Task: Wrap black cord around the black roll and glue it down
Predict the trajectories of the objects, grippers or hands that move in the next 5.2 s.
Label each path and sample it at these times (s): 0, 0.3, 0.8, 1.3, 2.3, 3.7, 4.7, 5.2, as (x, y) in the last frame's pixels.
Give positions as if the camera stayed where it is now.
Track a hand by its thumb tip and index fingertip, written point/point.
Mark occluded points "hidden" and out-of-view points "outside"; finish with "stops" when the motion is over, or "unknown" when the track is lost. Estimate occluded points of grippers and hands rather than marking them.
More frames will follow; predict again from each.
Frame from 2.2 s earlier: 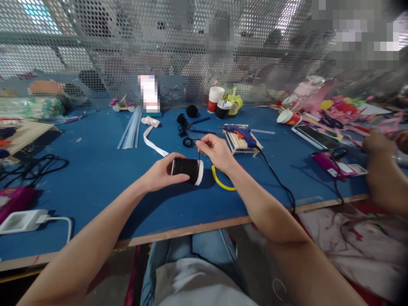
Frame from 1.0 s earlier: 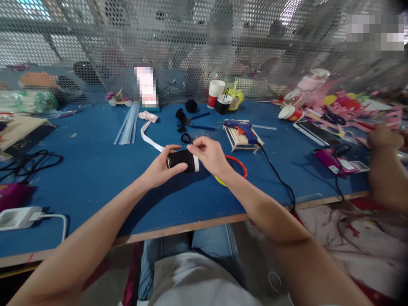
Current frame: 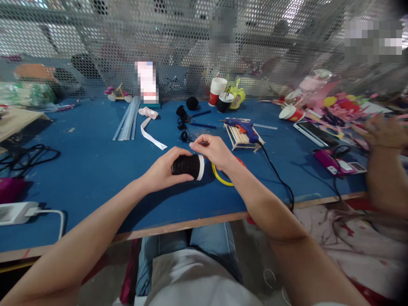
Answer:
black-wrapped roll with white rim: (189, 167) (192, 176) (183, 159) (183, 162) (175, 155) (176, 156) stops
blue hot glue gun: (246, 128) (246, 128) (246, 128) (238, 132) (216, 142) (215, 146) (214, 142) (215, 142)
left hand: (192, 178)/(192, 156) (195, 186)/(202, 161) (188, 170)/(186, 150) (188, 173)/(187, 152) (179, 166)/(179, 146) (180, 167)/(181, 147) (179, 169)/(183, 149) (179, 169)/(183, 149)
right hand: (190, 144)/(195, 149) (187, 147)/(192, 151) (240, 119)/(241, 118) unknown

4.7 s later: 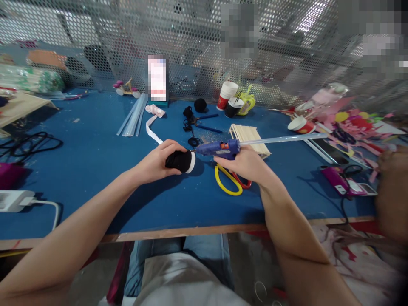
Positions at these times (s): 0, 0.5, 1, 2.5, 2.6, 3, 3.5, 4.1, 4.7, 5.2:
black-wrapped roll with white rim: (180, 161) (181, 161) (180, 161) (180, 159) (180, 159) (180, 158) (180, 159) (187, 162) (195, 171) (195, 174)
blue hot glue gun: (222, 149) (223, 149) (224, 151) (224, 155) (224, 155) (235, 138) (254, 127) (255, 137) stops
black cord: (193, 141) (193, 141) (193, 141) (193, 141) (193, 141) (193, 141) (193, 141) (193, 141) (197, 148) (197, 150)
left hand: (182, 172)/(188, 152) (182, 172)/(188, 152) (182, 172)/(188, 152) (182, 170)/(186, 151) (182, 171)/(186, 150) (183, 170)/(186, 150) (183, 170)/(185, 150) (187, 174)/(193, 153) (191, 184)/(202, 164) (192, 186)/(202, 165)
right hand: (217, 158)/(229, 165) (217, 158)/(231, 165) (218, 160)/(233, 165) (219, 165)/(229, 169) (218, 163)/(232, 168) (229, 150)/(236, 153) (251, 132)/(257, 139) (231, 131)/(223, 143) (200, 148)/(194, 152) (197, 155)/(198, 158)

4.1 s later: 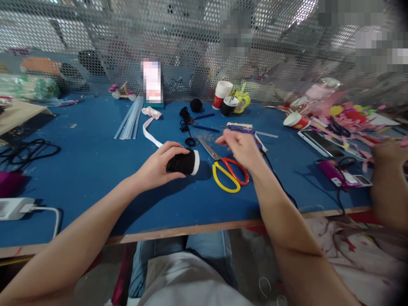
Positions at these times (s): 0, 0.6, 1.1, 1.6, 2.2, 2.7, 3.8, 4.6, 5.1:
black-wrapped roll with white rim: (184, 162) (192, 171) (193, 173) (190, 171) (191, 170) (192, 169) (192, 168) (193, 169) (190, 165)
black cord: (191, 142) (193, 148) (194, 150) (203, 149) (199, 149) (199, 148) (198, 148) (198, 148) (197, 145)
left hand: (185, 174)/(189, 153) (189, 183)/(198, 164) (190, 185)/(199, 165) (193, 184)/(194, 159) (193, 185)/(196, 159) (192, 184)/(196, 158) (192, 182)/(196, 159) (193, 183)/(197, 159) (191, 180)/(194, 155)
right hand: (226, 130)/(219, 141) (195, 148)/(191, 152) (193, 155)/(194, 157) (204, 142)/(207, 146) (200, 146)/(203, 151) (199, 147)/(201, 153) (198, 147)/(203, 153) (198, 148)/(202, 154) (202, 140)/(203, 152)

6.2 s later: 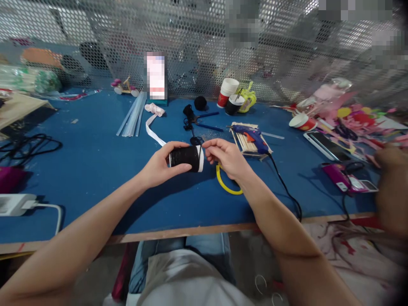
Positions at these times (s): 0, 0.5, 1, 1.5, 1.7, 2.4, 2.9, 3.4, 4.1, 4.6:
black-wrapped roll with white rim: (186, 158) (190, 167) (192, 174) (196, 181) (196, 181) (190, 169) (186, 164) (187, 162) (178, 157) (178, 156)
blue hot glue gun: (252, 135) (252, 135) (252, 135) (252, 135) (252, 135) (250, 134) (249, 133) (255, 126) (225, 141) (225, 153)
black cord: (201, 146) (202, 149) (196, 151) (190, 151) (188, 148) (190, 142) stops
left hand: (191, 167)/(187, 148) (194, 177)/(195, 156) (195, 184)/(197, 161) (197, 192)/(198, 169) (197, 192)/(197, 166) (193, 180)/(195, 158) (190, 175)/(191, 153) (190, 174)/(190, 151) (182, 166)/(183, 147) (181, 160)/(182, 147)
right hand: (208, 148)/(203, 147) (210, 141)/(200, 153) (211, 142)/(197, 148) (214, 138)/(191, 151) (220, 133)/(190, 147) (239, 125)/(232, 134) (255, 140)/(258, 139) (254, 140)/(262, 131) (218, 157)/(215, 156) (217, 163)/(226, 171)

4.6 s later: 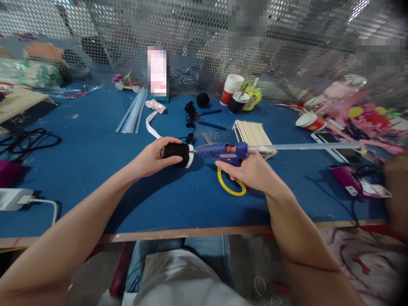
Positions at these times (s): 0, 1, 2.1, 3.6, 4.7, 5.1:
left hand: (181, 158)/(182, 145) (181, 157)/(181, 144) (181, 158)/(182, 145) (181, 167)/(183, 150) (182, 164)/(183, 148) (182, 162)/(182, 146)
right hand: (219, 162)/(227, 170) (219, 167)/(219, 169) (221, 166)/(219, 166) (221, 162)/(222, 164) (222, 164)/(225, 171) (221, 166)/(223, 169)

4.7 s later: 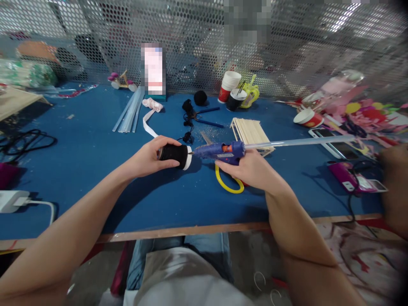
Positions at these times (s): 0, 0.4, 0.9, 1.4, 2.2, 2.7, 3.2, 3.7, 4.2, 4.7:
black-wrapped roll with white rim: (175, 156) (175, 155) (175, 153) (175, 152) (176, 154) (178, 156) (179, 158) (181, 160) (184, 164) (187, 166)
blue hot glue gun: (224, 152) (222, 155) (220, 158) (220, 157) (246, 126) (253, 126) (254, 134) stops
black cord: (187, 136) (187, 136) (187, 136) (187, 136) (187, 136) (187, 136) (187, 136) (186, 142) (200, 147) (199, 146)
left hand: (179, 163)/(181, 146) (180, 160)/(180, 145) (179, 159)/(179, 144) (178, 156)/(178, 144) (180, 157)/(180, 144) (181, 159)/(182, 146) (183, 162)/(184, 146) (186, 168)/(186, 147) (186, 165)/(188, 152) (188, 169)/(191, 154)
right hand: (219, 162)/(223, 169) (219, 164)/(220, 167) (218, 166)/(218, 168) (218, 165)/(219, 167) (236, 140)/(238, 138) (250, 129)/(257, 135) (237, 130)/(240, 130) (186, 152)/(190, 156) (200, 143)/(196, 137) (200, 144)/(198, 139)

